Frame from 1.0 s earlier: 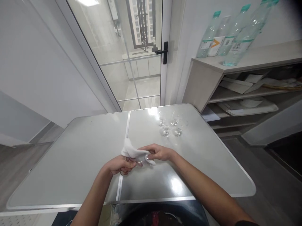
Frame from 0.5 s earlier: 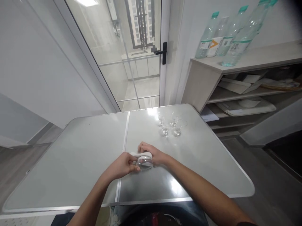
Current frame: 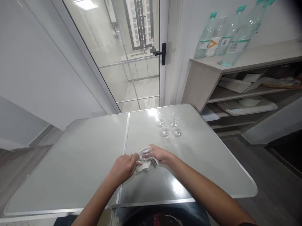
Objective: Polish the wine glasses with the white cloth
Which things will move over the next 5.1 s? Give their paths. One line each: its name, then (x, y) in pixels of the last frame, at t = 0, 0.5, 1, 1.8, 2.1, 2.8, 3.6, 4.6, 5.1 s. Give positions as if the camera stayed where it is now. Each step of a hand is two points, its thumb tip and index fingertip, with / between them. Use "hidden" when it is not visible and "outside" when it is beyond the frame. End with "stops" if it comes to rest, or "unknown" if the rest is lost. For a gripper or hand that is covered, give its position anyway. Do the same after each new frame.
white cloth: (147, 159) (146, 152) (141, 159) (146, 158) (141, 149) (141, 157) (140, 150) (155, 171) (155, 172)
clear wine glass: (144, 156) (144, 157) (143, 164) (142, 151) (138, 151) (133, 147) (134, 158) (151, 127) (151, 127)
left hand: (139, 161)/(136, 160) (138, 162)/(134, 164) (140, 167)/(135, 173) (136, 156)/(134, 160) (136, 152)/(138, 156) (136, 151)/(131, 142) (139, 157)/(131, 152) (156, 125)/(151, 118) (150, 128)/(143, 121)
right hand: (141, 156)/(141, 157) (144, 156)/(141, 154) (143, 160)/(136, 160) (144, 147)/(144, 150) (142, 146)/(138, 146) (141, 152)/(139, 157) (139, 152)/(135, 148) (160, 180)/(153, 173) (160, 182)/(152, 175)

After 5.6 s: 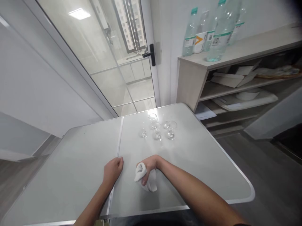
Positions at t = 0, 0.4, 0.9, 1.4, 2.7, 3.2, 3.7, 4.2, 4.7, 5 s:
left hand: (121, 159)/(119, 168) (121, 159)/(119, 168) (121, 159)/(119, 168) (121, 159)/(119, 168) (121, 159)/(119, 169) (121, 159)/(119, 168) (121, 159)/(119, 168) (125, 146)/(125, 147) (151, 124)/(154, 116) (153, 125)/(158, 116)
right hand: (147, 190)/(141, 184) (144, 188)/(141, 183) (144, 188)/(141, 182) (144, 188)/(140, 183) (145, 188)/(140, 182) (144, 188)/(140, 182) (144, 188)/(141, 182) (143, 188)/(139, 183) (143, 186)/(138, 182) (142, 185)/(138, 182)

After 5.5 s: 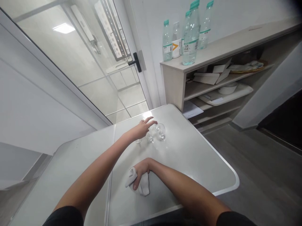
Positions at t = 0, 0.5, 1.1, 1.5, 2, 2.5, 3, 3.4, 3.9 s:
bunch of clear wine glasses: (154, 133) (154, 133) (147, 135) (141, 138) (119, 145) (78, 175) (68, 185) (66, 187) (65, 188)
left hand: (146, 130)/(156, 125) (142, 131)/(157, 130) (142, 130)/(148, 132) (135, 135)/(141, 135) (109, 143)/(114, 142) (69, 175)/(73, 170) (60, 187)/(60, 182) (58, 186)/(59, 182) (60, 185)/(62, 176)
right hand: (136, 191)/(131, 189) (136, 191)/(132, 189) (136, 191)/(132, 188) (136, 192)/(133, 188) (138, 195)/(136, 186) (138, 195)/(139, 184) stops

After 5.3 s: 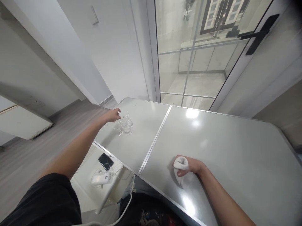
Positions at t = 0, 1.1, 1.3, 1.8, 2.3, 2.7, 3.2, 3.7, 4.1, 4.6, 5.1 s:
left hand: (121, 118)/(121, 113) (128, 118)/(127, 110) (128, 119)/(128, 112) (128, 119)/(129, 112) (130, 117)/(131, 109) (131, 117)/(133, 111) (131, 117)/(133, 111) (113, 116)/(114, 113) (125, 133)/(124, 133) (130, 133)/(128, 132) (133, 135)/(129, 130)

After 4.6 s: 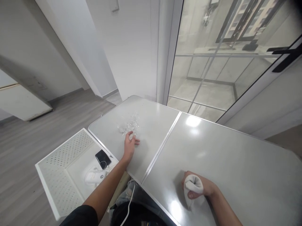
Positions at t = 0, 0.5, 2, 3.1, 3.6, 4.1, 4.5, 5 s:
white cloth: (193, 189) (193, 188) (193, 184) (188, 184) (190, 162) (182, 161) (178, 177) (167, 174)
clear wine glass: hidden (134, 134) (131, 135) (133, 136) (134, 137) (151, 150) (155, 156) (167, 158)
left hand: (135, 135)/(133, 132) (138, 137)/(134, 131) (131, 136)/(130, 129) (131, 141)/(132, 130) (138, 142)/(133, 130) (158, 154)/(155, 148) (165, 161)/(157, 153) (171, 166)/(167, 161)
right hand: (189, 200)/(196, 189) (188, 196)/(188, 185) (190, 187)/(186, 177) (190, 186)/(184, 178) (196, 162)/(192, 155) (212, 164)/(187, 157) (180, 170)/(175, 160) (168, 179)/(167, 161)

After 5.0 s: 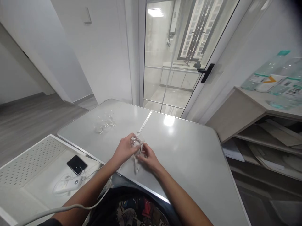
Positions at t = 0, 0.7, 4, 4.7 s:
white cloth: (138, 154) (148, 155) (140, 156) (141, 156)
clear wine glass: (137, 141) (126, 135) (138, 154) (139, 152)
left hand: (140, 146)/(137, 143) (130, 141)/(124, 136) (135, 160)/(136, 150) (133, 156)/(137, 149)
right hand: (138, 156)/(139, 145) (150, 145)/(148, 146) (152, 143)/(140, 142) (151, 145)/(143, 141)

